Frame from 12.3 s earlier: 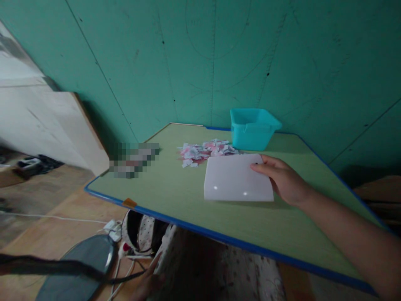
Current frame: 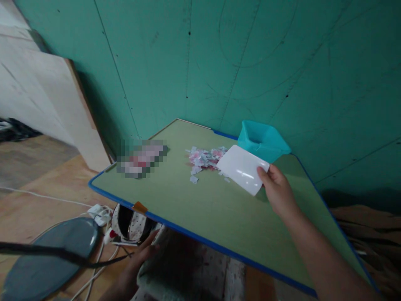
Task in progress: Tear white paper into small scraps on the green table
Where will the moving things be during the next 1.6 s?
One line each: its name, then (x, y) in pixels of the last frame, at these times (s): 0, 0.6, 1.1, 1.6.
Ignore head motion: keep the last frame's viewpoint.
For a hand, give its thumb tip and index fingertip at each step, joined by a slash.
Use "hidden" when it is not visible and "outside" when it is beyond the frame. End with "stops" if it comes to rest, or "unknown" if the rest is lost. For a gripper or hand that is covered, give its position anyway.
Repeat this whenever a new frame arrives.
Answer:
white paper sheet: (242, 169) (236, 169) (233, 178) (240, 171)
left hand: (156, 241)/(156, 234) (159, 241)/(149, 247) (157, 237)/(151, 250) unknown
right hand: (259, 168)/(255, 166) (251, 171)/(249, 172) (250, 173)/(247, 172) (255, 172)/(253, 171)

